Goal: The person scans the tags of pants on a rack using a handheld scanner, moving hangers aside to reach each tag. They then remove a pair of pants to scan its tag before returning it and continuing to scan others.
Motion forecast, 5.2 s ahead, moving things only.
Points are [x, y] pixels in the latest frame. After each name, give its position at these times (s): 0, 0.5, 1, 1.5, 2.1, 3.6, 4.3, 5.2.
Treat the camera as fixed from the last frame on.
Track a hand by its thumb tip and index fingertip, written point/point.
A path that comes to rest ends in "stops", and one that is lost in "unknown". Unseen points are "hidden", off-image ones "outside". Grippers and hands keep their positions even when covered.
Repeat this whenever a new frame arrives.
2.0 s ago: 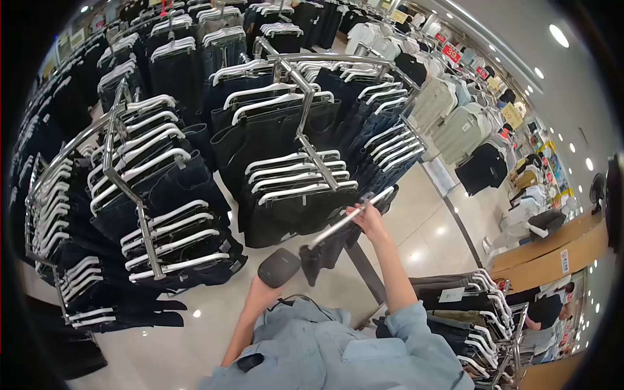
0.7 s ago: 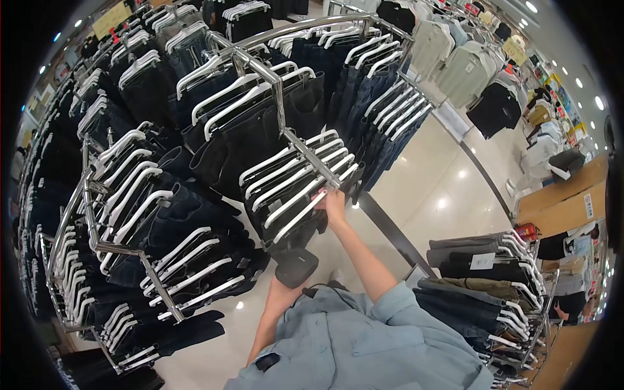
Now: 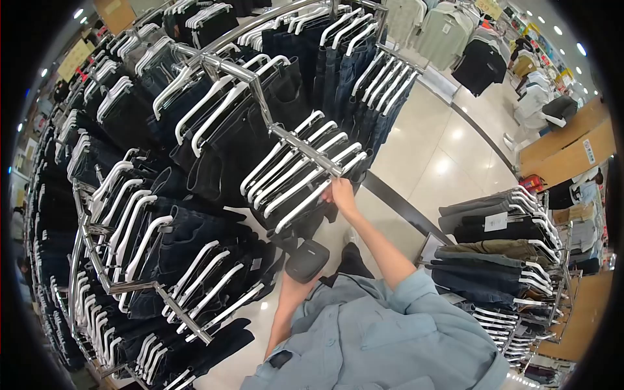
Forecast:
black handheld barcode scanner: [306, 261] [304, 226] [310, 204] [315, 209] [316, 215] [313, 220] [307, 215] [291, 229]
black pants on white hanger: [314, 203] [322, 188] [327, 183] [327, 183] [327, 183] [327, 183] [327, 183] [321, 180]
black pants on white hanger: [307, 184] [307, 184] [307, 177] [300, 172] [310, 173] [316, 171] [299, 166] [294, 170]
left hand: [320, 268]/[315, 261] [322, 232]/[317, 230] [328, 207]/[323, 206] [333, 207]/[328, 207] [334, 213]/[330, 214] [330, 214]/[329, 217] [325, 211]/[322, 213] [310, 226]/[308, 227]
right hand: [334, 173]/[325, 190] [344, 167]/[351, 167] [323, 167]/[322, 159] [311, 158]/[312, 149] [331, 160]/[323, 145] [310, 136]/[304, 128] [313, 144]/[310, 141] [330, 176]/[322, 166]

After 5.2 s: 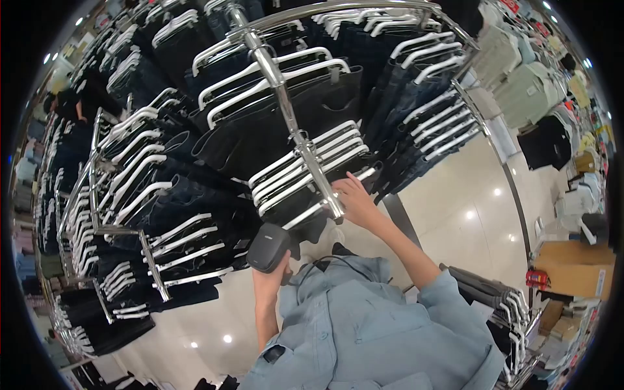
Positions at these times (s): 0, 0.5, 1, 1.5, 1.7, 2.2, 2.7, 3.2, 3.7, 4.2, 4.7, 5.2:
black handheld barcode scanner: [268, 248] [266, 251] [254, 262] [239, 279] [235, 286] [232, 294] [236, 297] [235, 301] [230, 306] [227, 317] [228, 313] [234, 308]
black pants on white hanger: [324, 208] [322, 208] [312, 209] [306, 213] [308, 211] [312, 218] [319, 227] [320, 227] [323, 215] [319, 212] [326, 210] [323, 216]
left hand: [287, 253]/[285, 253] [285, 257]/[282, 255] [273, 268]/[270, 267] [256, 284]/[254, 283] [252, 291]/[249, 290] [249, 300]/[246, 299] [254, 306]/[250, 301] [251, 306]/[249, 305] [242, 311]/[238, 308] [236, 321]/[234, 319] [238, 317]/[237, 318] [243, 313]/[244, 316]
right hand: [336, 206]/[331, 194] [312, 206]/[324, 194] [313, 199]/[321, 196] [312, 200]/[318, 201] [314, 201]/[319, 201] [317, 210]/[323, 212] [323, 223]/[329, 222] [328, 230]/[335, 214] [325, 214]/[331, 210] [322, 214]/[331, 210] [322, 215]/[332, 213] [318, 228]/[328, 221]

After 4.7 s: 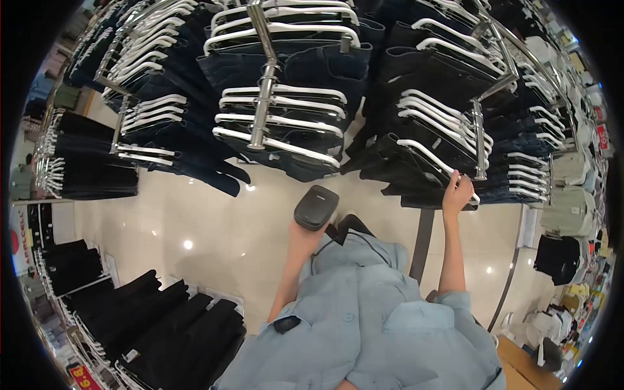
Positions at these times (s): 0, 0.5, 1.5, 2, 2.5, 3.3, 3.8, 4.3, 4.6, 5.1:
black handheld barcode scanner: [316, 208] [313, 207] [311, 224] [329, 220] [337, 215] [334, 222] [349, 214] [290, 233] [243, 250] [223, 261]
dark jeans on white hanger: [277, 150] [277, 150] [277, 150] [277, 150] [277, 150] [277, 150] [277, 150] [277, 150] [277, 150] [255, 155]
left hand: [328, 217]/[322, 218] [323, 217]/[318, 222] [324, 233]/[319, 235] [338, 230]/[329, 234] [347, 225]/[338, 229] [350, 230]/[343, 237] [361, 224]/[356, 230] [303, 242]/[299, 242] [259, 257]/[256, 258] [239, 269]/[237, 269]
right hand: [454, 172]/[458, 176] [458, 178]/[469, 178] [345, 185]/[334, 185] [355, 177]/[345, 177] [358, 176]/[352, 178] [354, 191]/[355, 191] [362, 213]/[361, 217] [357, 201]/[362, 188] [296, 167]/[299, 148] [261, 169]/[271, 166]

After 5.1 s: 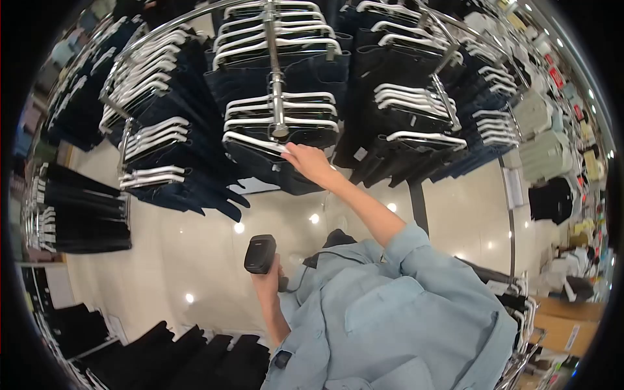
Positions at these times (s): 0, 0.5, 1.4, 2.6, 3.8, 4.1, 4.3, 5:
black handheld barcode scanner: [259, 253] [284, 229] [353, 188] [370, 187] [370, 194] [367, 195] [365, 194] [352, 203]
dark jeans on white hanger: [270, 153] [286, 155] [276, 169] [304, 146] [305, 141] stops
dark jeans on white hanger: [282, 125] [282, 125] [282, 125] [282, 125] [288, 136] [301, 125] stops
dark jeans on white hanger: [282, 109] [282, 109] [282, 109] [282, 109] [282, 109] [282, 109] [282, 109] [284, 126]
left hand: [278, 257]/[275, 259] [302, 232]/[298, 234] [368, 188]/[368, 192] [383, 187]/[381, 193] [383, 194]/[381, 197] [380, 194]/[378, 199] [378, 194]/[377, 200] [366, 202]/[364, 205]
right hand: [285, 155]/[292, 152] [309, 156]/[308, 160] [335, 153]/[338, 152] [359, 141]/[349, 150] [348, 171]/[344, 173] [351, 151]/[350, 147] [348, 134]/[339, 134] [335, 150]/[337, 142]

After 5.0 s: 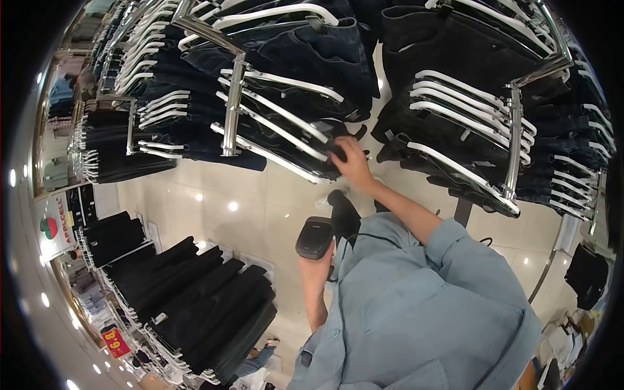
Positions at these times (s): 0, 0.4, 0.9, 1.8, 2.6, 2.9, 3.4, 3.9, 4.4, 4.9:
black handheld barcode scanner: [315, 238] [317, 233] [321, 227] [327, 224] [331, 225] stops
dark jeans on white hanger: [278, 109] [276, 121] [272, 125] [278, 114] [275, 115] [275, 115] [277, 113] [281, 107] stops
left hand: [332, 241]/[329, 243] [335, 239]/[331, 239] [339, 232]/[336, 235] [345, 228]/[340, 228] [347, 230]/[343, 233] [346, 230]/[343, 233] [342, 231]/[338, 232] [341, 234]/[336, 232] [343, 234]/[339, 232] [346, 235]/[342, 235]
right hand: [331, 153]/[337, 142] [323, 160]/[324, 149] [308, 150]/[286, 130] [335, 148]/[323, 145] [334, 148]/[319, 152] [335, 146]/[319, 153] [332, 137]/[332, 135] [344, 122]/[350, 124] [353, 136]/[351, 148] [346, 149]/[340, 156]

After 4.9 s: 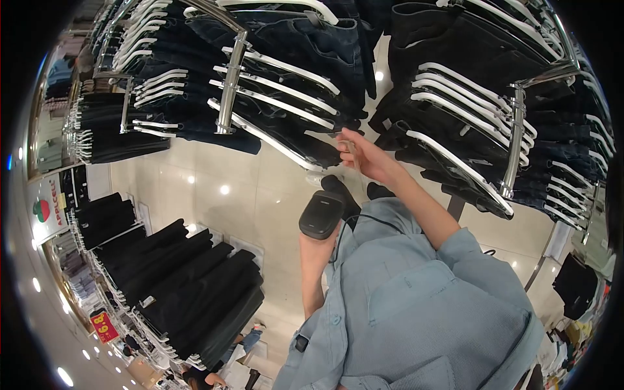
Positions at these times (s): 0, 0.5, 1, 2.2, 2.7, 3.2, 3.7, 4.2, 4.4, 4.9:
black handheld barcode scanner: [321, 214] [328, 211] [331, 209] [315, 209] [270, 224] [223, 234] [191, 247] [182, 252] [166, 251] [142, 209]
dark jeans on white hanger: [266, 137] [266, 137] [266, 137] [266, 137] [253, 133] [234, 150] [201, 189] hidden hidden hidden
dark jeans on white hanger: [279, 89] [279, 90] [278, 89] [263, 70] [263, 70] [263, 70] [263, 70] hidden hidden hidden
left hand: [338, 222]/[334, 221] [344, 215]/[340, 217] [347, 216]/[343, 218] [326, 223]/[319, 217] [284, 235]/[286, 237] [233, 243]/[240, 245] [198, 253]/[203, 251] [184, 255]/[188, 251] [167, 253]/[172, 249] [143, 207]/[147, 209]
right hand: [343, 134]/[336, 141] [348, 129]/[330, 142] [344, 128]/[328, 143] [329, 132]/[338, 110] [290, 151]/[276, 128] [247, 165]/[250, 150] [183, 211]/[191, 194] [159, 171]/[151, 154] [146, 152]/[139, 132] [140, 139]/[142, 125]

